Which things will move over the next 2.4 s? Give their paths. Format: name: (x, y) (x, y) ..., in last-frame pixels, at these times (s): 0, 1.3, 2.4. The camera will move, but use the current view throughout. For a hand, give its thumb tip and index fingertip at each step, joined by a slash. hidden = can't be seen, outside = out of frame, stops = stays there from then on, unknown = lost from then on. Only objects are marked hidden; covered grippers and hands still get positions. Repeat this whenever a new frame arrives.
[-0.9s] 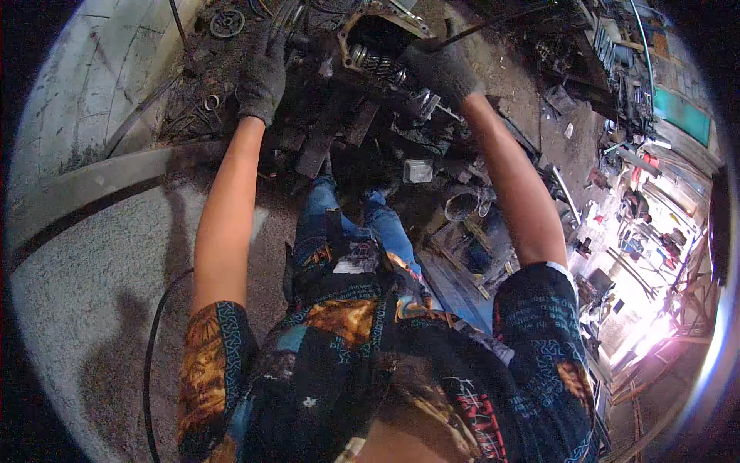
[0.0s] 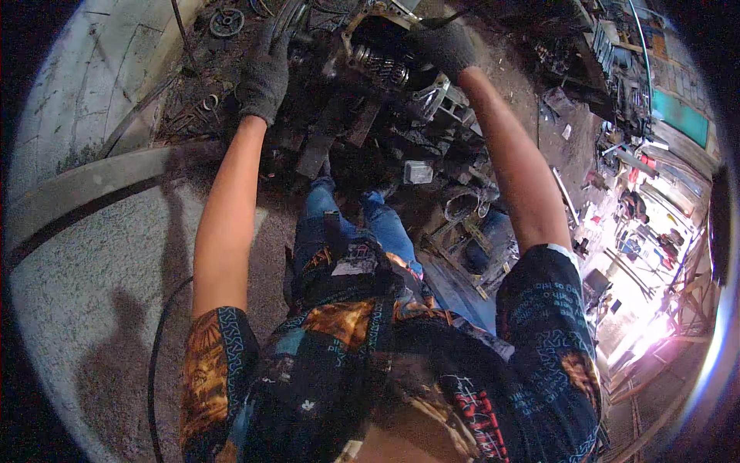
long dark metal rod: (449, 20) (436, 18) (401, 15)
right hand: (412, 29)/(418, 31) (399, 42)/(407, 45) (368, 47)/(367, 38)

